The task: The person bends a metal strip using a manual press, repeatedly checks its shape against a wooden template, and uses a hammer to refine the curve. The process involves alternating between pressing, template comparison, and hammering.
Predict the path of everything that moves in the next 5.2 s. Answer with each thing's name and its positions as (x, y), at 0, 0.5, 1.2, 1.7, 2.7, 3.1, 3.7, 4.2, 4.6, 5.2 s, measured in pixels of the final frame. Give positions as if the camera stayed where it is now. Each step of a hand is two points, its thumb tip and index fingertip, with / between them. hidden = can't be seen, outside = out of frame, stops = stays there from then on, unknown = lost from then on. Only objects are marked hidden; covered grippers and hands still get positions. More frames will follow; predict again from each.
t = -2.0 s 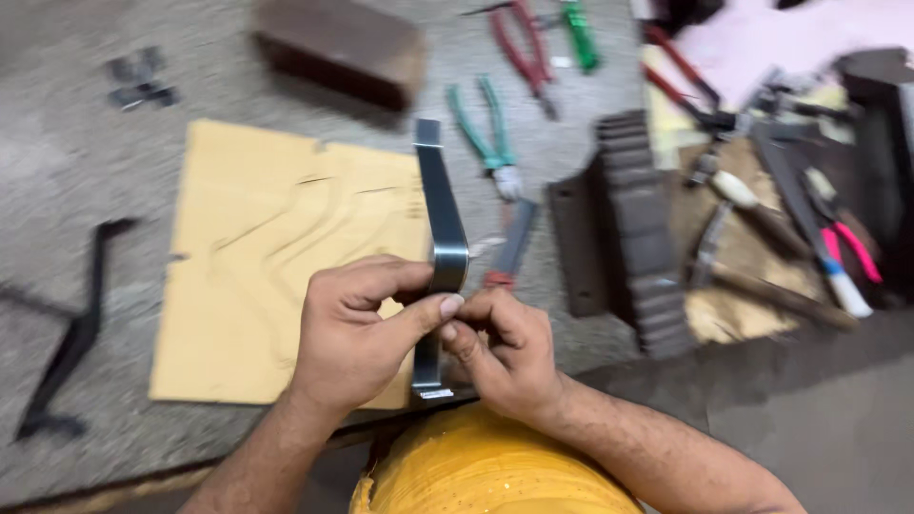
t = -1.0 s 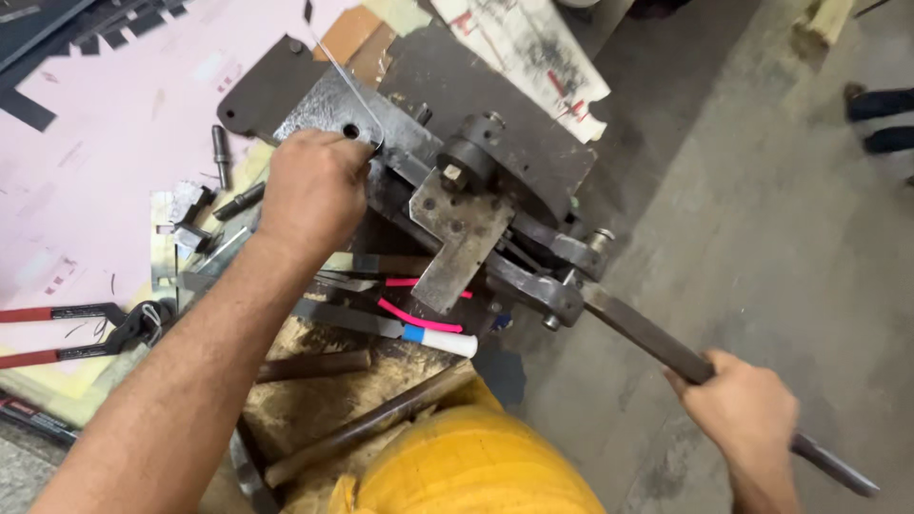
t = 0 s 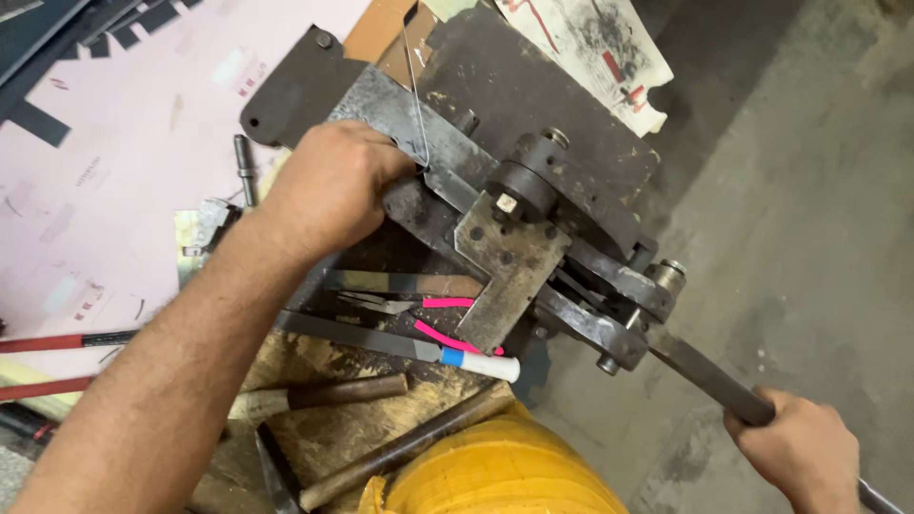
bent steel strip with serrated end: (426, 163) (420, 180) (414, 263) outside outside outside outside outside outside outside
long steel press lever: (764, 417) (758, 412) (711, 401) (780, 418) stops
left hand: (364, 176)/(395, 167) (372, 168)/(391, 178) (370, 293)/(372, 286) outside outside outside outside outside outside outside
right hand: (716, 397)/(730, 394) (712, 394)/(723, 385) (650, 393)/(686, 361) outside outside outside outside outside outside outside

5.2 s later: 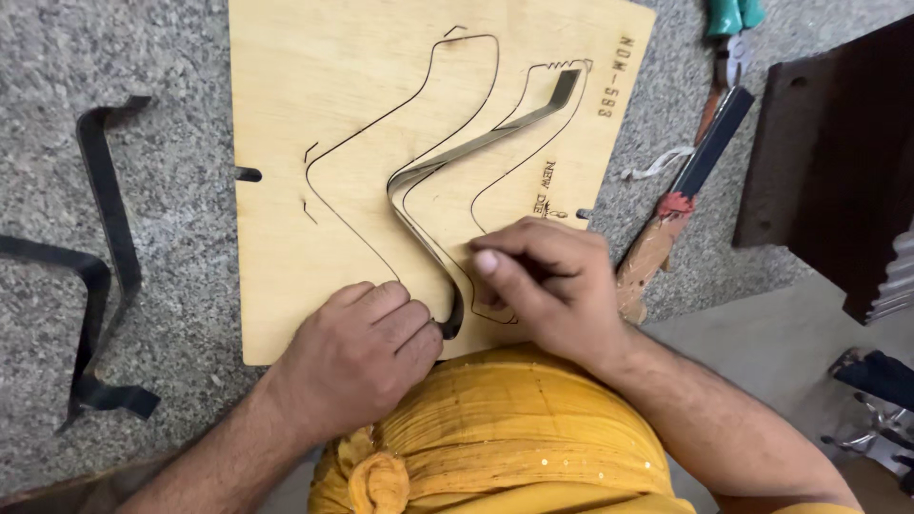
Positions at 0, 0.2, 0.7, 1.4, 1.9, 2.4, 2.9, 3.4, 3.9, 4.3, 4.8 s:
bent steel strip with serrated end: (396, 187) (395, 182) (411, 201) (429, 191) (477, 275) outside outside outside outside outside (900, 410)
small hammer with white-taped handle: outside outside outside outside outside outside outside outside (912, 426) (887, 457) outside
left hand: (428, 357)/(414, 354) (428, 353)/(411, 353) (437, 358)/(427, 354) (441, 358)/(430, 355) (442, 434)/(440, 384) outside outside outside outside outside (891, 414)/(883, 407)
right hand: (485, 264)/(475, 252) (499, 272)/(491, 258) (442, 289)/(462, 271) (455, 273)/(472, 276) (500, 359)/(523, 369) outside/(843, 513) (781, 284)/(834, 265) (789, 375)/(828, 349) (786, 272)/(791, 246) (786, 409)/(809, 400) (787, 484)/(795, 472)

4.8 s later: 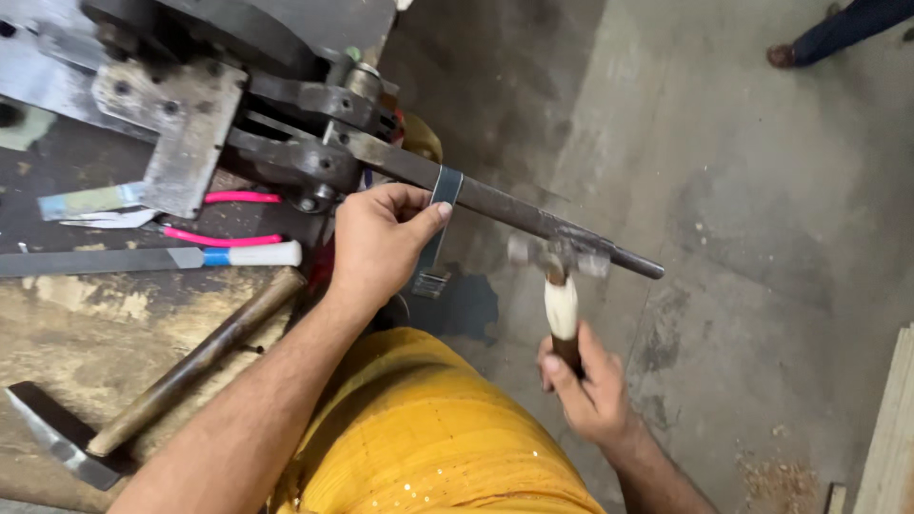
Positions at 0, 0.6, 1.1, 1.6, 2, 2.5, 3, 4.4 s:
bent steel strip with serrated end: (447, 186) (442, 184) (443, 183) (439, 186) (437, 184) (431, 188) (154, 173) outside
small hammer with white-taped handle: (563, 314) (511, 200) (517, 216) (502, 213) (500, 214) (531, 216) (357, 406) outside
left hand: (442, 206)/(438, 206) (437, 205)/(434, 206) (437, 202)/(434, 209) (434, 209)/(432, 209) (434, 207)/(433, 209) (430, 206)/(424, 212) (199, 369)/(167, 334) outside
right hand: (553, 359)/(548, 331) (525, 273)/(550, 216) (527, 287)/(546, 233) (518, 281)/(525, 224) (523, 282)/(539, 227) (540, 278)/(559, 223) (398, 409)/(364, 376) outside

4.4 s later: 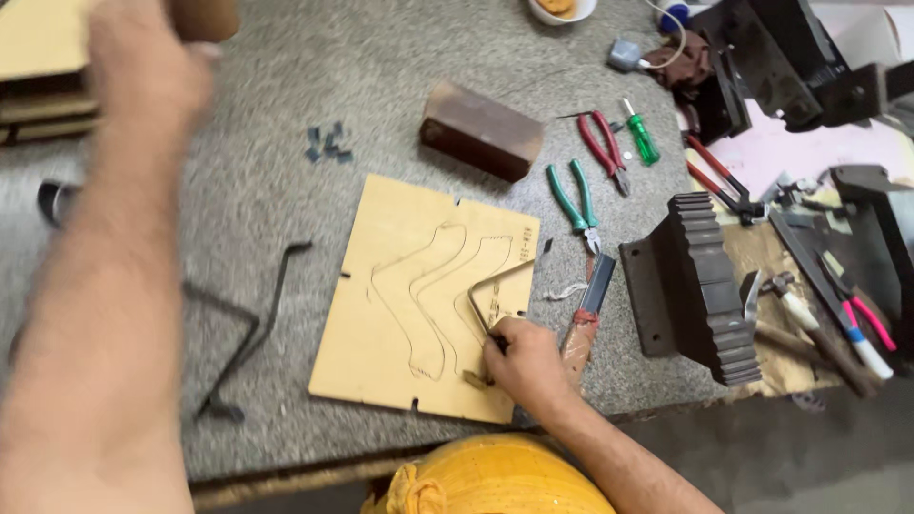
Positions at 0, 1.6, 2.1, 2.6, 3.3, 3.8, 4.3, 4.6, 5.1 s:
bent steel strip with serrated end: (473, 290) hidden hidden hidden (439, 328) (397, 318) (403, 313) stops

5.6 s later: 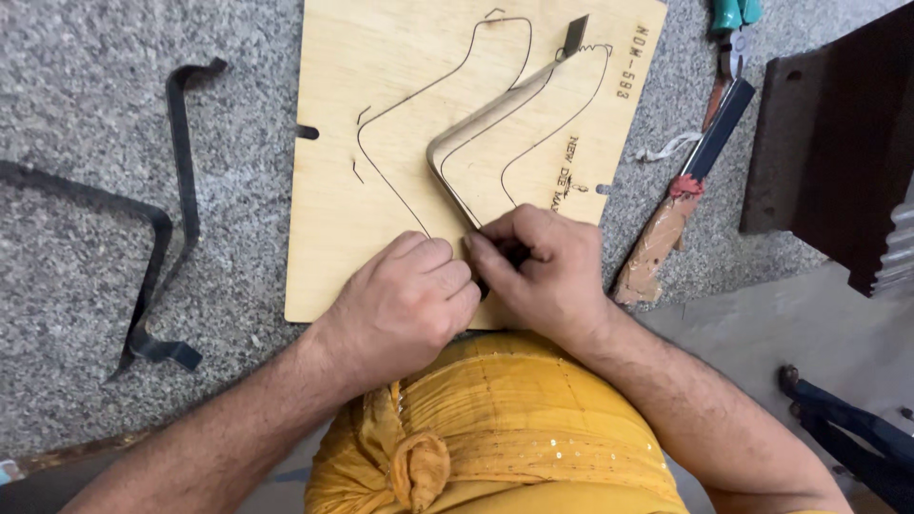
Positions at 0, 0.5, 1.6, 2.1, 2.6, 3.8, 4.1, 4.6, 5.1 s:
bent steel strip with serrated end: (434, 151) (446, 147) (456, 151) (467, 149) (471, 148) (528, 149) (541, 149) (808, 283) outside
long steel press lever: outside outside outside outside outside outside outside outside (874, 413)
left hand: (462, 308)/(456, 306) (474, 301)/(461, 301) (466, 186)/(468, 156) (476, 155)/(480, 124) (476, 144)/(477, 100) (509, 175)/(517, 148) (527, 162)/(537, 147) (820, 287)/(843, 265) outside
right hand: (471, 237)/(490, 236) (480, 237)/(504, 238) (491, 239)/(517, 236) (488, 241)/(519, 242) (491, 244)/(521, 245) (510, 265)/(529, 256) (534, 277)/(550, 269) (905, 384)/outside (828, 405)/(871, 420)

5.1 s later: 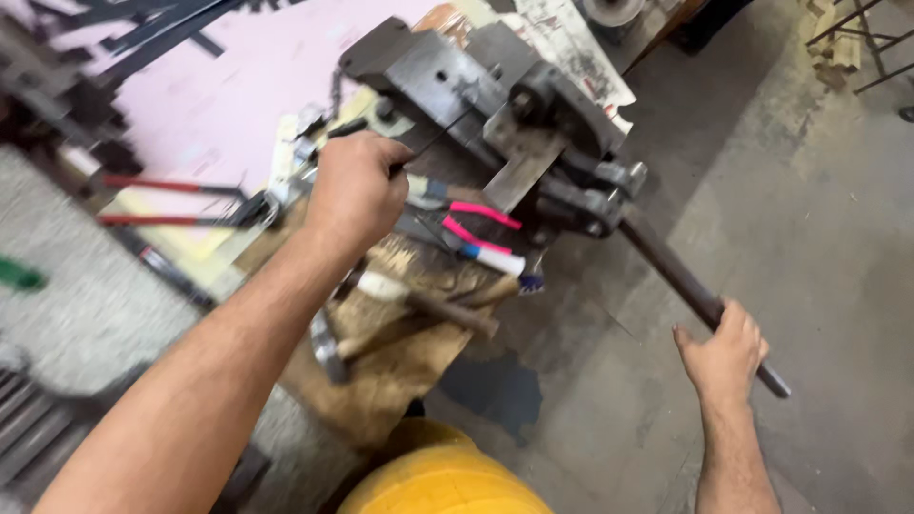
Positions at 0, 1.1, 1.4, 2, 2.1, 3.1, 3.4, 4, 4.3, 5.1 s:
bent steel strip with serrated end: (404, 163) (458, 108) (460, 104) (461, 103) (457, 100) (459, 92) (466, 106) (385, 124) (171, 313) outside
long steel press lever: (703, 303) (723, 325) (724, 323) (722, 324) (718, 323) (713, 321) (728, 340) (711, 316) (683, 242) hidden
left hand: (395, 173)/(408, 155) (446, 108)/(456, 93) (446, 108)/(457, 91) (437, 109)/(457, 89) (439, 108)/(459, 87) (424, 124)/(466, 90) (425, 126)/(472, 93) (329, 144)/(412, 94) (147, 348)/(179, 261) outside
right hand: (677, 324)/(721, 304) (714, 350)/(729, 351) (714, 346)/(726, 347) (711, 343)/(722, 341) (711, 349)/(722, 348) (713, 350)/(722, 346) (714, 350)/(728, 349) (707, 340)/(720, 336) (675, 265)/(705, 222) outside

